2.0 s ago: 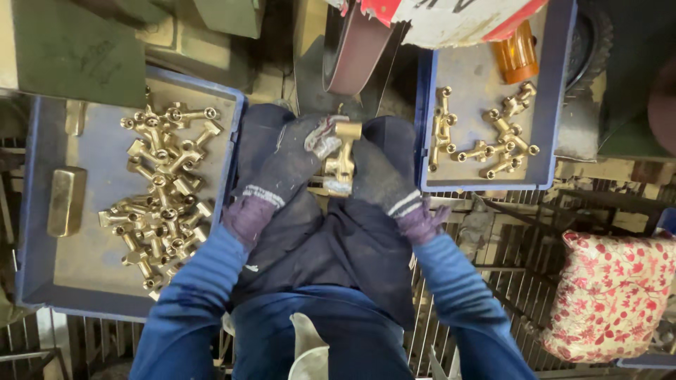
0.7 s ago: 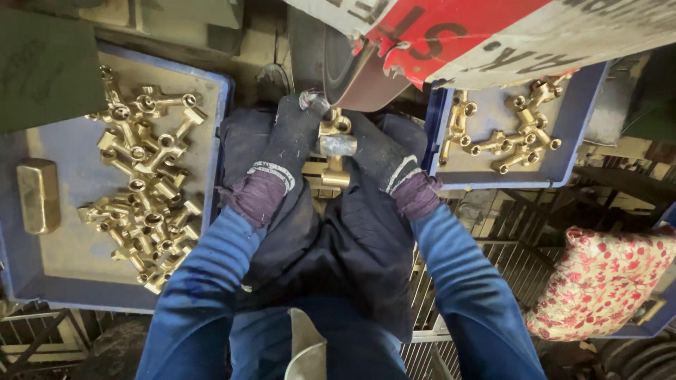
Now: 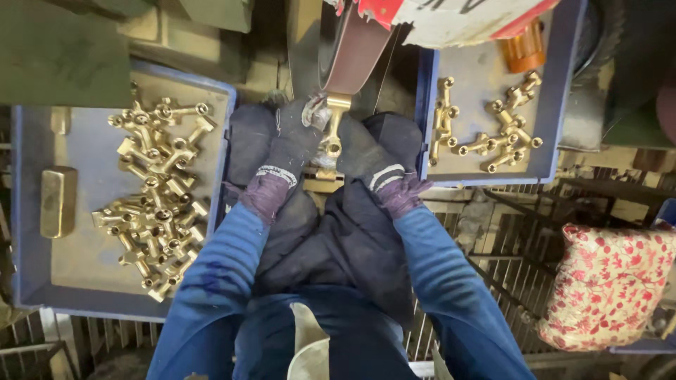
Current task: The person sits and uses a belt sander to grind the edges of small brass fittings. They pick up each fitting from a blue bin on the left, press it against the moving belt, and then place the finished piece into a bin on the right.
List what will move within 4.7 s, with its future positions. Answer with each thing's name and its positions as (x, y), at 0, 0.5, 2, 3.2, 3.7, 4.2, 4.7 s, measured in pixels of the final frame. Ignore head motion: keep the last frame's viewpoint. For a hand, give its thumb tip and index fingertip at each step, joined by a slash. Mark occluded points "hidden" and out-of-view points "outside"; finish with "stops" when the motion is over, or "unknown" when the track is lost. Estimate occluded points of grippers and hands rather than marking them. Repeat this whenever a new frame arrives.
brass cross-shaped fitting: (332, 145) (381, 165) (388, 108) (395, 98) (389, 98) (380, 114) (369, 233)
left hand: (334, 107)/(328, 89) (325, 180)/(326, 152) (354, 114)/(351, 108) (357, 130)/(356, 120) (357, 113)/(353, 107) (349, 110)/(346, 102) (327, 195)/(335, 167)
right hand: (310, 151)/(308, 120) (377, 158)/(384, 141) (369, 130)/(384, 102) (396, 108)/(410, 88) (394, 115)/(419, 86) (377, 117)/(375, 106) (379, 205)/(372, 179)

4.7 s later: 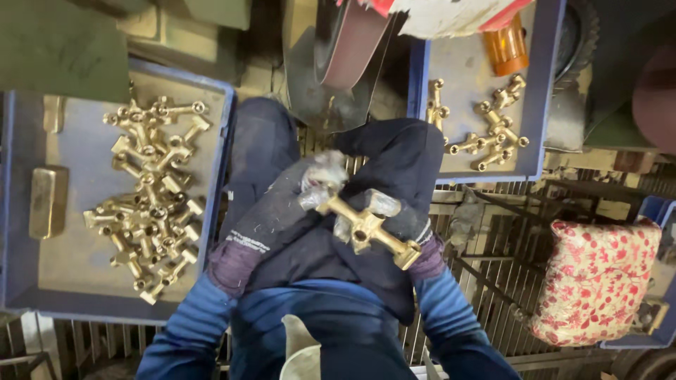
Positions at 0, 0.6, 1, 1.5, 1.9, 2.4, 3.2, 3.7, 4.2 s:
brass cross-shaped fitting: (365, 226) (380, 157) (387, 97) (387, 104) (383, 114) (385, 145) (385, 95) (385, 99) (378, 117)
left hand: (323, 189)/(331, 162) (331, 173)/(325, 129) (354, 124)/(351, 111) (353, 111)/(352, 101) (346, 113)/(344, 106) (342, 148)/(331, 109) (350, 119)/(351, 110) (354, 106)/(351, 97) (343, 108)/(340, 96)
right hand: (375, 197)/(368, 172) (394, 150)/(384, 133) (383, 108)/(393, 76) (377, 110)/(388, 78) (362, 131)/(373, 109) (376, 151)/(382, 130) (385, 101)/(401, 74) (382, 107)/(385, 85) (364, 122)/(379, 104)

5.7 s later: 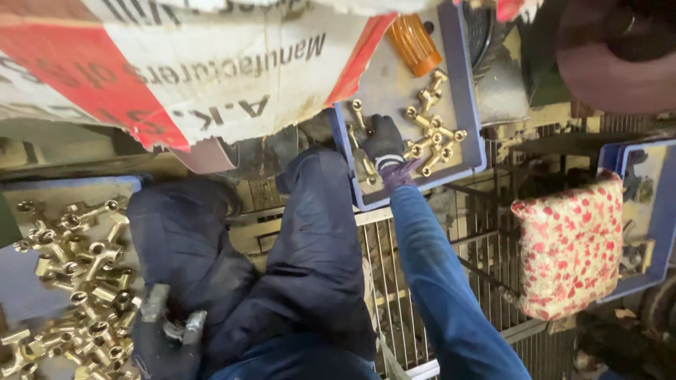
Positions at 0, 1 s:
brass cross-shaped fitting: (363, 156) (320, 243)
left hand: (197, 314)/(160, 289) (259, 262)/(239, 223)
right hand: (352, 126)/(362, 110) (309, 270)/(312, 225)

